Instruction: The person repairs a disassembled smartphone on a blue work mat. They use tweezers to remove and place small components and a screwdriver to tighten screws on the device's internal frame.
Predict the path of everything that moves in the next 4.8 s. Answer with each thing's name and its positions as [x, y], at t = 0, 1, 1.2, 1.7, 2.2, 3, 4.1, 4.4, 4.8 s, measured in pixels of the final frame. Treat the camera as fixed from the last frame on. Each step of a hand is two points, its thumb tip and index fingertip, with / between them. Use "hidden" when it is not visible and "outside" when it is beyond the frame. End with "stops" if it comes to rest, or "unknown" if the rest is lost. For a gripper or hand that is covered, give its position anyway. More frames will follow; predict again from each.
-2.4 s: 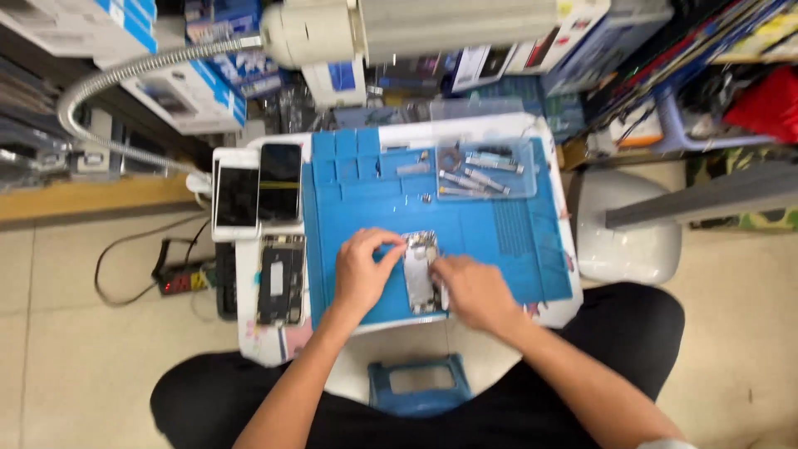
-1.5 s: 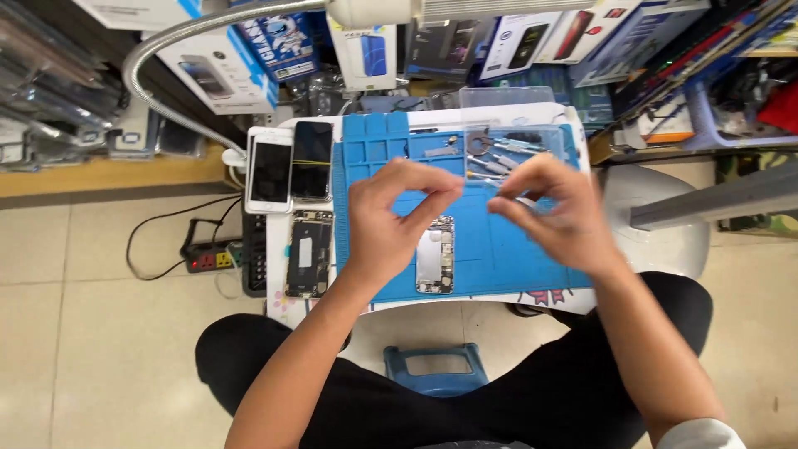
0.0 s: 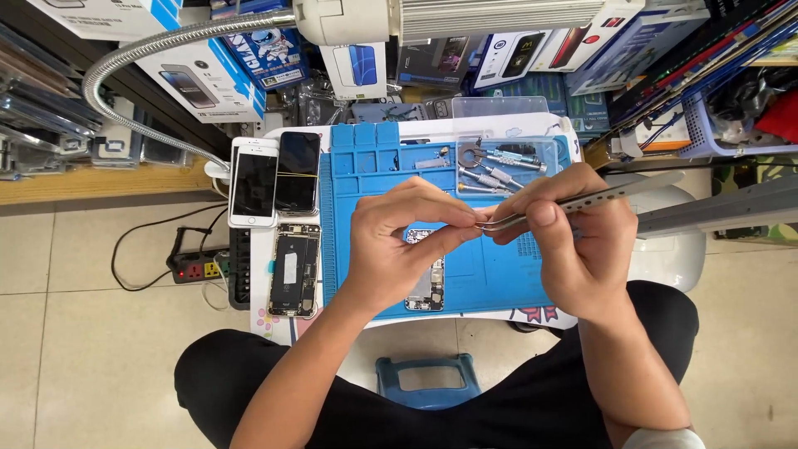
curved metal tweezers: [567, 205] [569, 198] [569, 199] [567, 198] [569, 199] [565, 196] [461, 235] [457, 235] [454, 236]
left hand: [479, 234]/[473, 225] [479, 238]/[478, 230] [478, 237]/[478, 232] [479, 243]/[474, 233] [478, 240]/[476, 232] [478, 240]/[474, 213] [423, 269]/[413, 241] stops
right hand: [541, 204]/[522, 210] [528, 203]/[511, 215] [526, 204]/[510, 216] [528, 205]/[512, 214] [527, 207]/[513, 215] [525, 202]/[512, 210] [436, 229]/[431, 231] stops

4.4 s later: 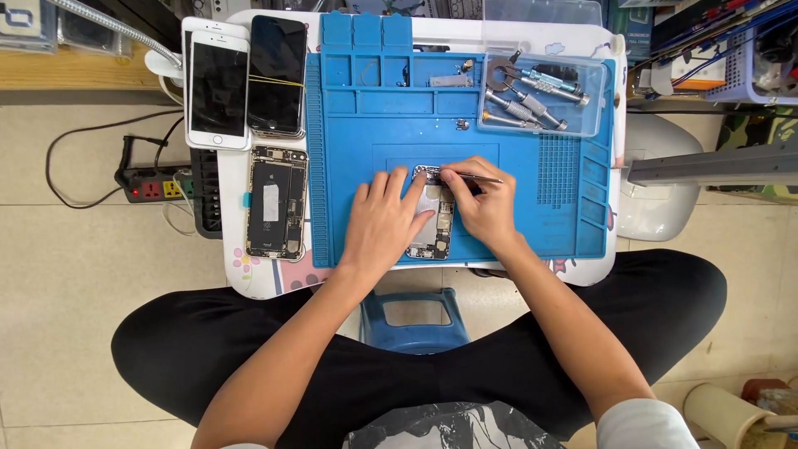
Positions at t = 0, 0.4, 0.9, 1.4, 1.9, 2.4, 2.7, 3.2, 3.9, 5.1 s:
curved metal tweezers: [471, 177] [468, 177] [469, 178] [469, 176] [469, 176] [468, 176] [490, 174] [514, 199] [513, 200] hidden
silver precision screwdriver: [537, 107] [537, 107] [537, 107] [537, 107] [537, 107] [537, 107] [537, 107] [537, 107] [545, 101] [484, 159]
left hand: [430, 212]/[421, 177] [431, 212]/[421, 175] [431, 214]/[421, 175] [430, 213]/[421, 176] [431, 213]/[422, 176] [430, 214]/[421, 175] [431, 214]/[421, 176] [448, 253]/[431, 184] [467, 257]/[443, 187] [458, 258]/[437, 176]
right hand: [445, 167]/[439, 171] [442, 168]/[437, 171] [443, 169]/[440, 171] [446, 167]/[440, 172] [444, 166]/[439, 172] [443, 166]/[439, 172] [462, 162]/[456, 166] [528, 196]/[514, 195] [550, 113]/[557, 101] [481, 176]/[490, 140]

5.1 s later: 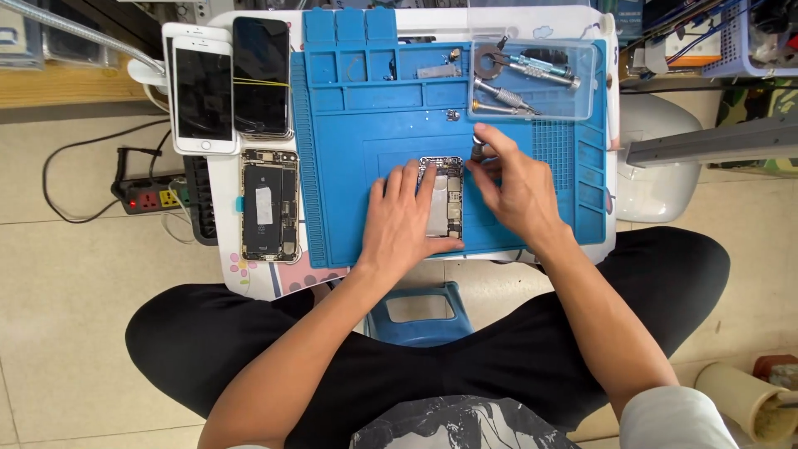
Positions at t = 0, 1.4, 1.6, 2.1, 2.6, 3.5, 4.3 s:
silver precision screwdriver: [478, 147] [453, 147] [453, 148] [441, 153] stops
right hand: [476, 165]/[483, 127] [441, 154]/[472, 124] [440, 155]/[471, 125] [434, 152]/[441, 145] [436, 143]/[441, 142] [433, 149]/[434, 147] [431, 151]/[436, 140]

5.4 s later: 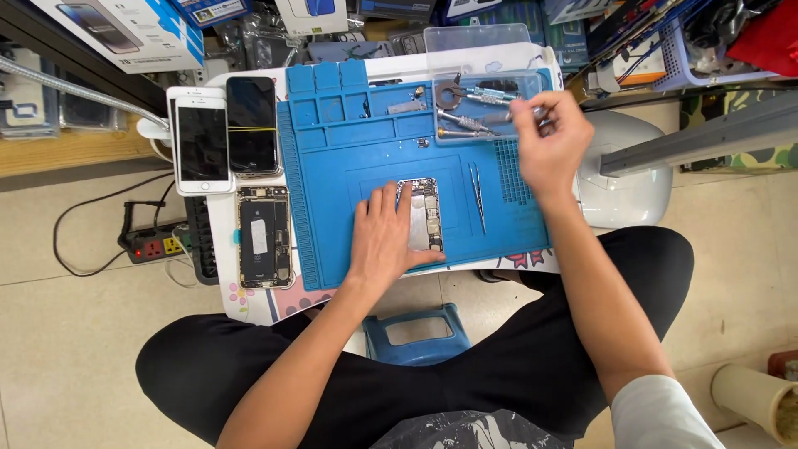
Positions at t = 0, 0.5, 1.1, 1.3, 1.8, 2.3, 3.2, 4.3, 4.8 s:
curved metal tweezers: [478, 197] [478, 197] [478, 197] [477, 200] [449, 159] [426, 155] [426, 157] [424, 158] [435, 172]
silver precision screwdriver: [514, 116] [491, 114] stops
left hand: [441, 263]/[408, 187] [444, 263]/[409, 188] [447, 263]/[408, 190] [445, 260]/[408, 189] [437, 241]/[407, 190] [436, 240]/[407, 192] [426, 232]/[404, 193] [406, 210]/[393, 188] [393, 174]/[391, 170]
right hand: [518, 96]/[526, 106] [504, 118]/[501, 114] [465, 187]/[467, 175] [469, 190]/[466, 187] [433, 155]/[429, 134] [408, 155]/[409, 152] [408, 155]/[409, 154] [408, 158]/[407, 155] [408, 170]/[407, 170]

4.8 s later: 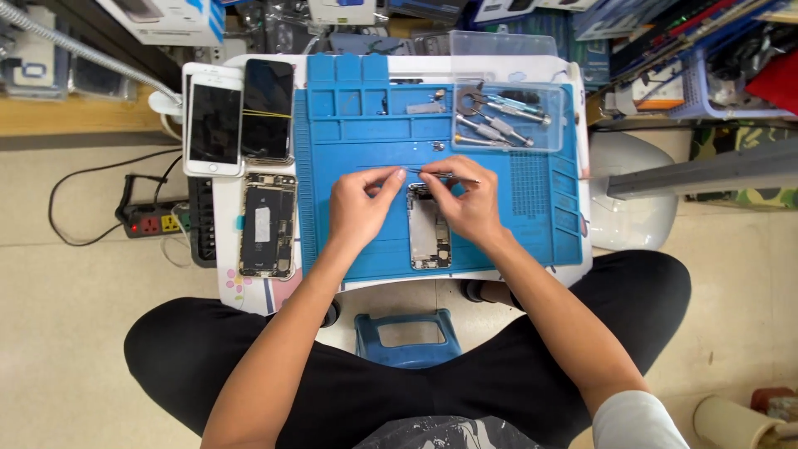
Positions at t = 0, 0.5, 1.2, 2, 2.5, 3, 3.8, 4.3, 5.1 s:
curved metal tweezers: [448, 177] [454, 195] [514, 190] [518, 190] [511, 207] [559, 237] [528, 161] [543, 160] [535, 186]
left hand: [404, 174]/[402, 170] [409, 183]/[413, 179] [427, 207]/[422, 203] [434, 197]/[433, 190] [441, 222]/[442, 217] [431, 235]/[429, 232] [441, 182]/[444, 176] [450, 194]/[452, 188] [456, 207]/[460, 201]
right hand: [421, 172]/[420, 172] [432, 189]/[431, 189] [497, 191]/[493, 183] [491, 184]/[490, 183] [476, 199]/[470, 194] [516, 223]/[510, 214] [493, 158]/[507, 154] [510, 155]/[504, 152] [497, 173]/[491, 173]

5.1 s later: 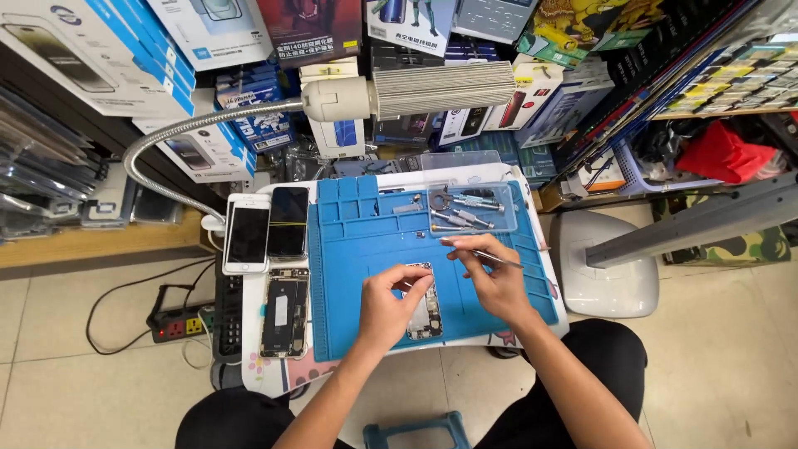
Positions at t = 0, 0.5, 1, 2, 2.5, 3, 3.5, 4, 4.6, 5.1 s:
curved metal tweezers: [484, 256] [483, 257] [499, 254] [480, 241] [483, 267] [483, 256] [470, 236] [475, 245] [478, 258] [480, 271]
left hand: [432, 278]/[434, 273] [418, 279]/[420, 274] [413, 262]/[412, 259] [388, 287]/[385, 283] [427, 275]/[425, 272] [418, 260]/[418, 255] [418, 256]/[413, 251] [426, 253]/[429, 248] [428, 260]/[423, 252] [426, 263]/[426, 255]
right hand: [456, 249]/[452, 249] [459, 254]/[454, 251] [477, 251]/[469, 253] [454, 243]/[459, 240] [450, 268]/[456, 264] [455, 258]/[457, 255] [444, 242]/[444, 238] [445, 246]/[448, 244] [439, 259]/[440, 251] [444, 265]/[447, 262]

